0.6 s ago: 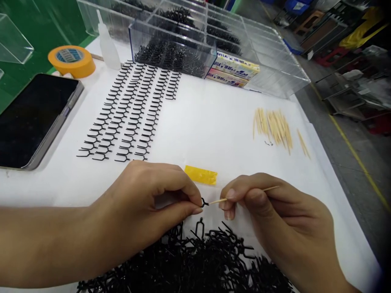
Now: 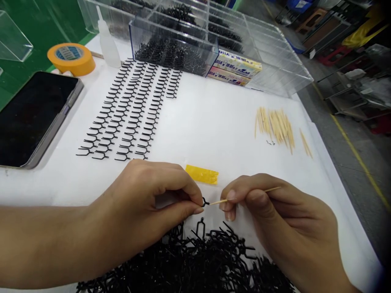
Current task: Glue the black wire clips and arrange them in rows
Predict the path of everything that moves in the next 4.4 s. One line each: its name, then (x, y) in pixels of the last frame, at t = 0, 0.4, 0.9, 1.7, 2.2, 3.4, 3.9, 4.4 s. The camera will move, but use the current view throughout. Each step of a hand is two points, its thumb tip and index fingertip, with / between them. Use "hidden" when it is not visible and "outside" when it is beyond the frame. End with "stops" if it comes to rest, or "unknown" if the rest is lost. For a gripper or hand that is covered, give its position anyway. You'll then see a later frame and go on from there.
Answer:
wooden toothpick: (244, 196) (249, 180) (240, 177) (245, 194) (246, 196) (244, 194) (243, 195) (243, 198)
left hand: (192, 201)/(200, 209) (192, 201)/(200, 209) (193, 197)/(198, 200) (192, 203)/(201, 212) (191, 203)/(200, 211) (197, 196)/(200, 207) (197, 195)/(203, 204) (197, 196)/(204, 206)
right hand: (241, 183)/(229, 201) (240, 172)/(228, 186) (230, 171)/(219, 179) (241, 181)/(233, 202) (240, 185)/(233, 205) (240, 181)/(231, 201) (237, 185)/(229, 206) (238, 187)/(229, 209)

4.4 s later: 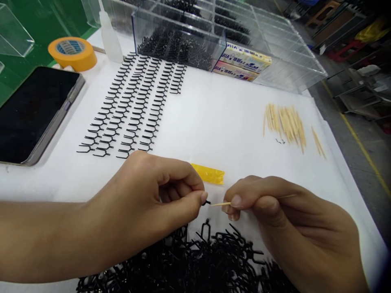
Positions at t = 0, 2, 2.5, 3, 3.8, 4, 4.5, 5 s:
wooden toothpick: (252, 200) (264, 188) (262, 187) (260, 186) (268, 190) (274, 193) (270, 197) (263, 197)
black Y-shaped wire clip: (205, 202) hidden hidden hidden (173, 95) stops
right hand: (246, 188)/(237, 212) (283, 175)/(253, 192) (283, 175)/(254, 193) (277, 175)/(250, 192) (289, 179)/(254, 195) (295, 182)/(254, 194) (282, 187)/(247, 189) (288, 191)/(245, 192)

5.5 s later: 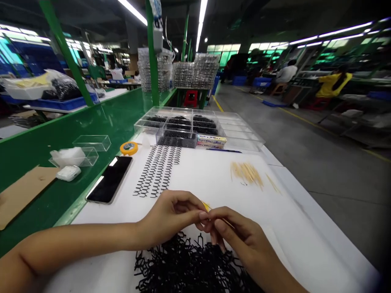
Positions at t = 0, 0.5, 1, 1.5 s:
wooden toothpick: (215, 214) (212, 219) (208, 220) (208, 223)
black Y-shaped wire clip: (206, 218) (206, 227) (206, 231) hidden
left hand: (208, 215)/(208, 216) (206, 227)/(208, 230) (202, 234)/(205, 236) (206, 236)/(205, 242)
right hand: (215, 217)/(207, 223) (204, 225)/(201, 228) (201, 227)/(201, 231) (202, 232)/(204, 235)

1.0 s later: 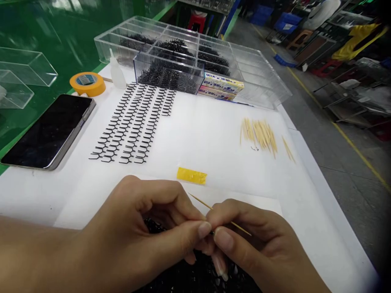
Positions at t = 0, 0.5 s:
left hand: (200, 227)/(211, 243) (210, 240)/(209, 256)
right hand: (204, 227)/(205, 237) (206, 239)/(209, 246)

